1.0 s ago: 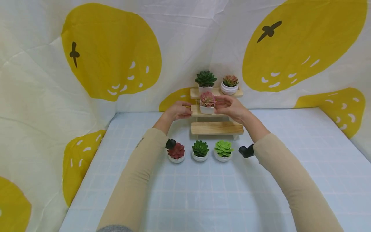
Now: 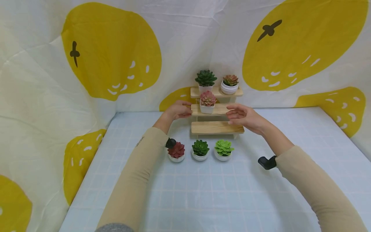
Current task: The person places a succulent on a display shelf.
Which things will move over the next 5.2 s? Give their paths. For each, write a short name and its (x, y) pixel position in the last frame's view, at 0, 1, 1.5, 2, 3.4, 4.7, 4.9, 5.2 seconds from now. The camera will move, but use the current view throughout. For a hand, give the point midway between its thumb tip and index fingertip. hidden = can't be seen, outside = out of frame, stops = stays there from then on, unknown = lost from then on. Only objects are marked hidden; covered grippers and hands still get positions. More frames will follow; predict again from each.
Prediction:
light green succulent in round white pot: (223, 150) (223, 150) (223, 150) (223, 151) (223, 148) (230, 131) (231, 128) (232, 122)
right hand: (228, 115) (236, 138) (231, 147) (226, 150) (224, 149) (232, 133) (233, 129) (234, 123)

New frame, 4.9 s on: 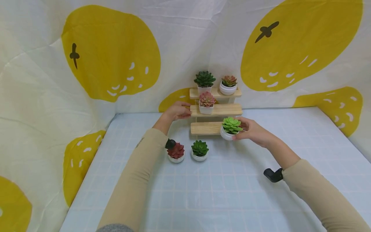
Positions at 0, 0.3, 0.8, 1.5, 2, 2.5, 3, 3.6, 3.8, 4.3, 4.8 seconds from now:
light green succulent in round white pot: (230, 128) (231, 123) (232, 114) (231, 106) (229, 104) stops
right hand: (232, 130) (232, 124) (233, 113) (231, 106) (229, 104) (228, 104) (228, 104) (231, 104) (232, 104) (235, 109) (237, 113)

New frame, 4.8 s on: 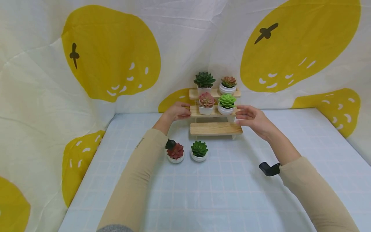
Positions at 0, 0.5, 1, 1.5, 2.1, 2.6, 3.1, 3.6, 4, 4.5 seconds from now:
dark green succulent in round white pot: (199, 151) (199, 151) (199, 151) (199, 151) (199, 151) (199, 151) (199, 151) (199, 150) (202, 145) (204, 138)
right hand: (237, 114) (228, 123) (217, 135) (207, 147) (203, 149) (200, 152) (199, 152) (199, 151) (201, 146) (204, 139)

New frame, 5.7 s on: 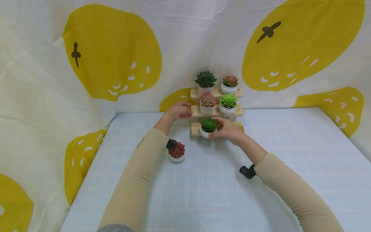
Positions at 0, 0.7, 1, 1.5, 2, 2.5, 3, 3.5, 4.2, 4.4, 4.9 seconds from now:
dark red succulent in round white pot: (177, 152) (177, 152) (177, 152) (177, 152) (177, 152) (177, 152) (177, 152) (177, 152) (178, 154) (180, 155) (184, 156)
right hand: (209, 128) (209, 126) (209, 126) (210, 126) (218, 129) (215, 140) (198, 148) (183, 151) (177, 156) (179, 157) (183, 158)

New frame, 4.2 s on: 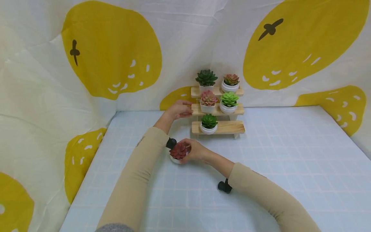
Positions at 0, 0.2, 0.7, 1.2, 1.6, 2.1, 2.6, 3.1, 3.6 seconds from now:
dark red succulent in round white pot: (179, 153) (180, 154) (184, 155) (190, 154) (198, 153) (211, 149) (222, 142) (231, 132) (232, 126)
right hand: (178, 155) (179, 156) (183, 157) (190, 156) (198, 155) (209, 151) (221, 143) (231, 133) (232, 125)

